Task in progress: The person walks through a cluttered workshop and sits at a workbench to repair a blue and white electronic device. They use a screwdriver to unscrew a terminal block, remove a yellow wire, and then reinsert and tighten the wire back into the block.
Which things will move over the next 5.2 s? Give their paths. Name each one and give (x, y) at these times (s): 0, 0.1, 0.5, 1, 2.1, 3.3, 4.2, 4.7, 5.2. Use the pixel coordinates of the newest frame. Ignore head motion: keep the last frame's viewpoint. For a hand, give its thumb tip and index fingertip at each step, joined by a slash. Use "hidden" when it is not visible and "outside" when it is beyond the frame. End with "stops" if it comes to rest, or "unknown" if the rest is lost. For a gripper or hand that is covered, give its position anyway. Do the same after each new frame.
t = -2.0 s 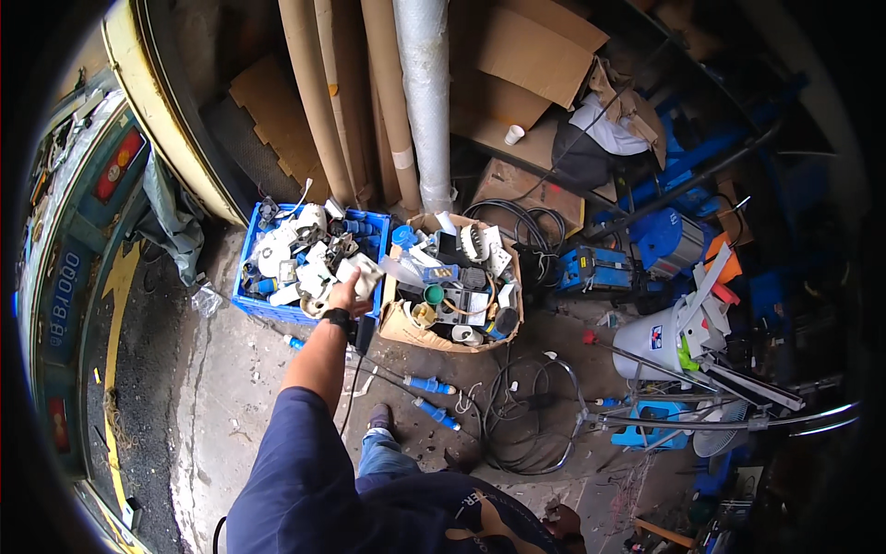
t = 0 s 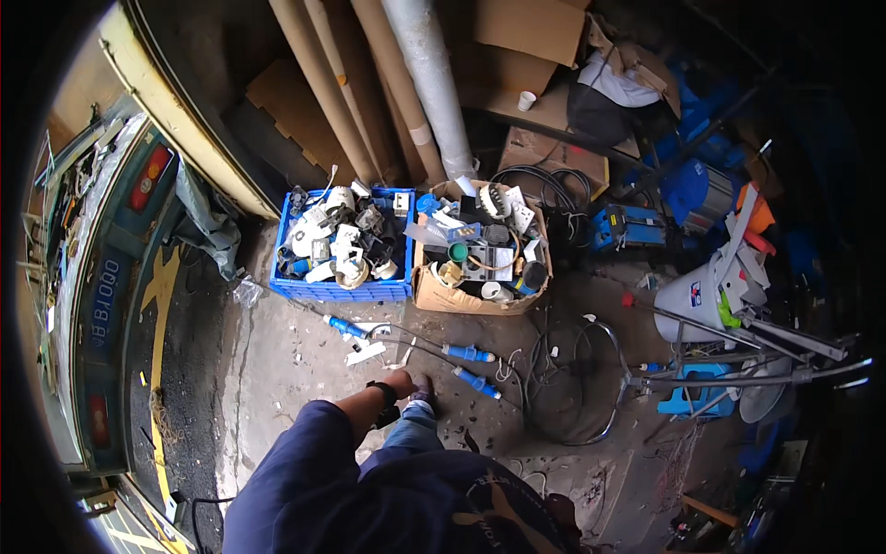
left hand: (420, 389)/(408, 389) (403, 386)/(393, 385) (444, 392)/(435, 394) (547, 450)/(545, 442) (675, 452)/(672, 446) (730, 417)/(729, 415) (758, 409)/(757, 403) (768, 424)/(766, 422) (767, 423)/(768, 417)
right hand: (550, 497)/(550, 495) (548, 499)/(548, 495) outside outside (633, 550)/(631, 551) (698, 508)/(695, 508) (725, 486)/(725, 484) (740, 472)/(739, 471) (732, 473)/(731, 471)

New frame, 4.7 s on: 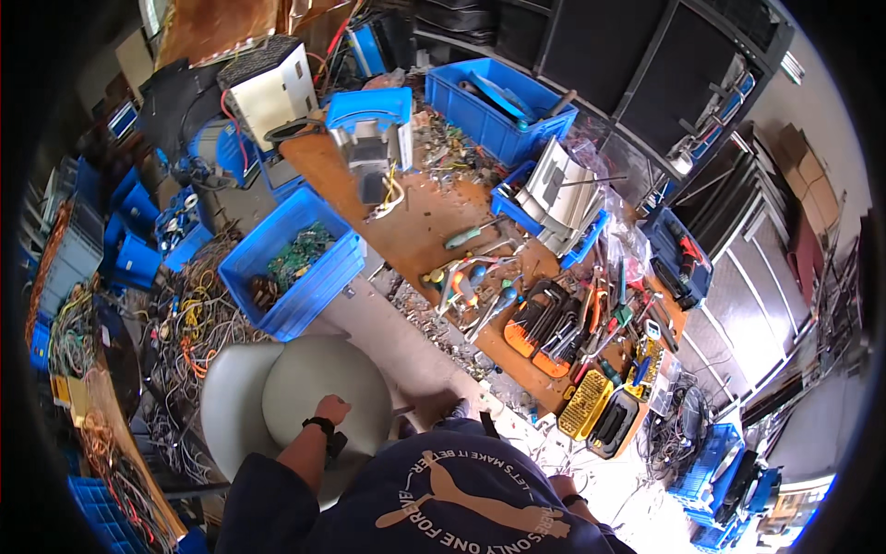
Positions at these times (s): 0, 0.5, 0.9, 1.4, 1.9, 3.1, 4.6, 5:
left hand: (348, 406)/(344, 409) (344, 405)/(333, 410) (333, 351)/(318, 351) (347, 291)/(340, 292) (338, 276)/(330, 279) (336, 192)/(335, 190) (364, 105)/(363, 90) (363, 101)/(361, 86)
right hand: (547, 485)/(547, 487) (541, 472)/(536, 474) (509, 475)/(506, 475) (489, 462)/(488, 462) (459, 461)/(462, 462) (368, 120)/(371, 113) (416, 204)/(419, 205) (416, 202)/(420, 202)

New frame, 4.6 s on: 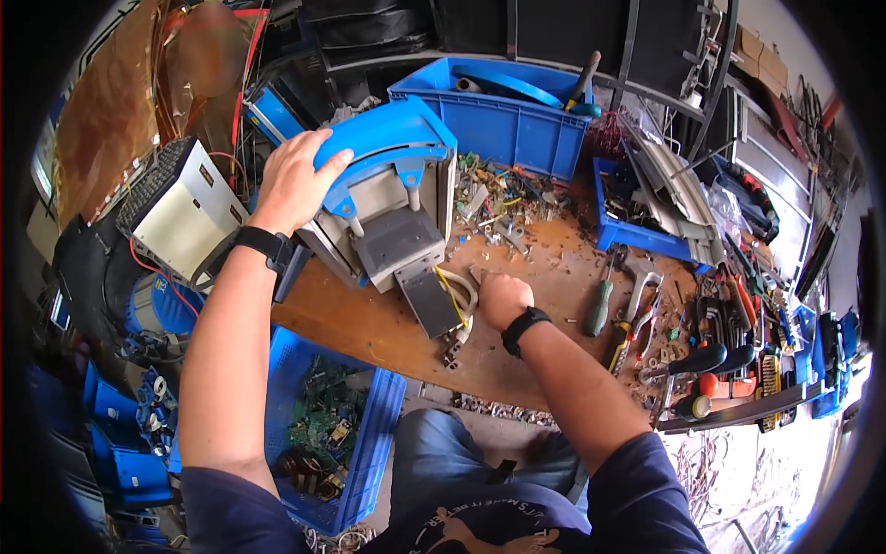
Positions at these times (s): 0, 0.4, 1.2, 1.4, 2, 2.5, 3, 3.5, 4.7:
thin metal hex key: (475, 278) (478, 267) (487, 240) (457, 254) (455, 259) (455, 258) (456, 254) (456, 262) (457, 262)
left hand: (344, 155)/(324, 133) (338, 148)/(317, 127) (338, 135)/(318, 121) (342, 139)/(321, 119) (345, 148)/(321, 123) (348, 150)/(320, 122) (344, 151)/(318, 124) (341, 155)/(320, 129) (340, 158)/(319, 130)
right hand: (488, 290)/(488, 288) (488, 286)/(489, 283) (488, 233)/(491, 244) (479, 239)/(481, 248) (488, 230)/(483, 241) (481, 233)/(477, 240) (481, 231)/(476, 241) (484, 243)/(475, 251) (482, 243)/(476, 251)

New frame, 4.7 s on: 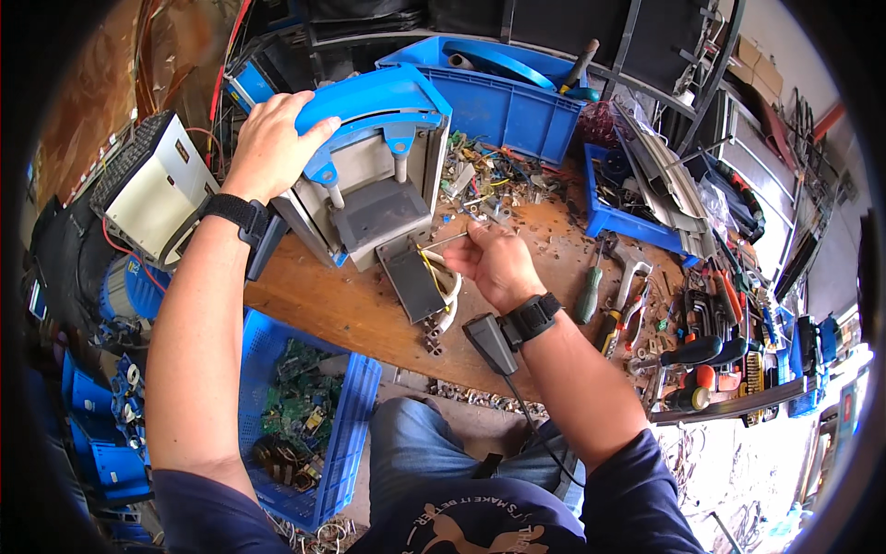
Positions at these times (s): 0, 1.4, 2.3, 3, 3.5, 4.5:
thin metal hex key: (446, 241) (438, 241) (434, 266) (424, 253) (419, 254) (419, 248)
right hand: (473, 222)/(466, 230) (457, 237)/(464, 233) (445, 266)/(457, 269) (438, 261)/(437, 259) (432, 260)/(430, 253) (436, 253)/(429, 249)

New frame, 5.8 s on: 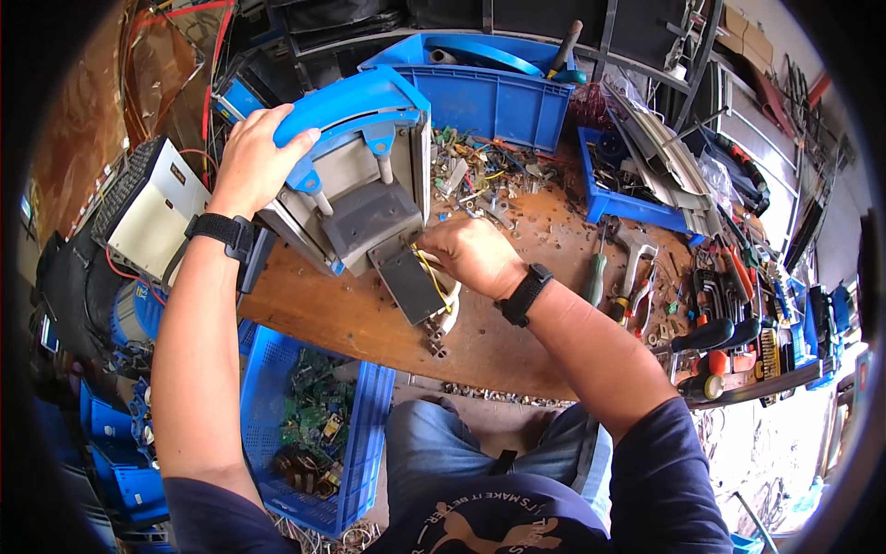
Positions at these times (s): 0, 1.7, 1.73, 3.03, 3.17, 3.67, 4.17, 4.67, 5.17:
thin metal hex key: (413, 247) (426, 236) (426, 235) hidden hidden (412, 275) (397, 277) stops
right hand: (435, 254)/(426, 248) (435, 243)/(448, 223) (433, 244)/(450, 223) (379, 283)/(375, 265) (385, 273)/(385, 262) (426, 276)/(425, 273) (413, 273)/(408, 271) stops

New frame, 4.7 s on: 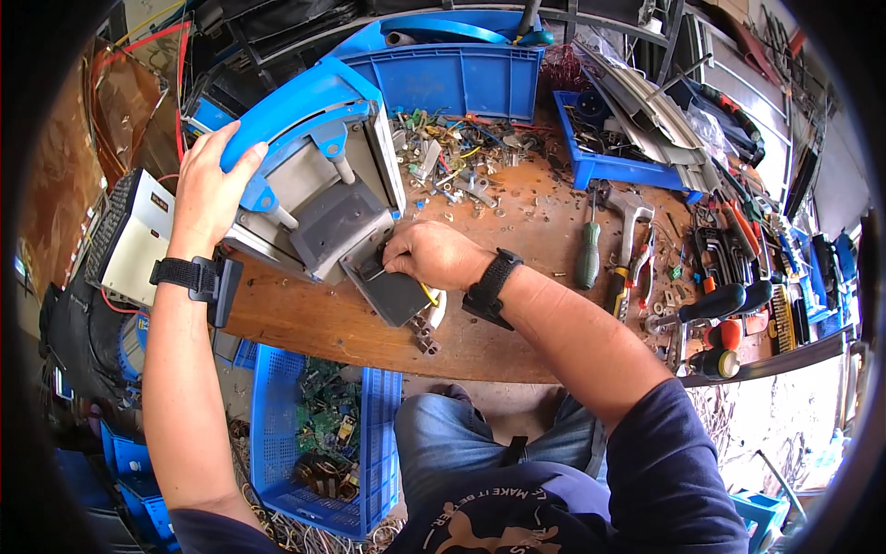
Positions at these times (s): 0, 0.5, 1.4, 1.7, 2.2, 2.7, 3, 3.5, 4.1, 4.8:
thin metal hex key: (377, 274) (379, 274) (380, 271) (379, 272) (380, 271) (382, 269) (381, 270) (382, 269) (382, 266) (390, 255)
right hand: (393, 267)/(391, 262) (394, 269)/(393, 262) (394, 266)/(397, 256) (393, 263)/(398, 254) (395, 264)/(400, 256) (395, 265)/(402, 256) (395, 263)/(401, 255) (395, 262)/(412, 248) (400, 261)/(416, 238) (397, 262)/(416, 241)

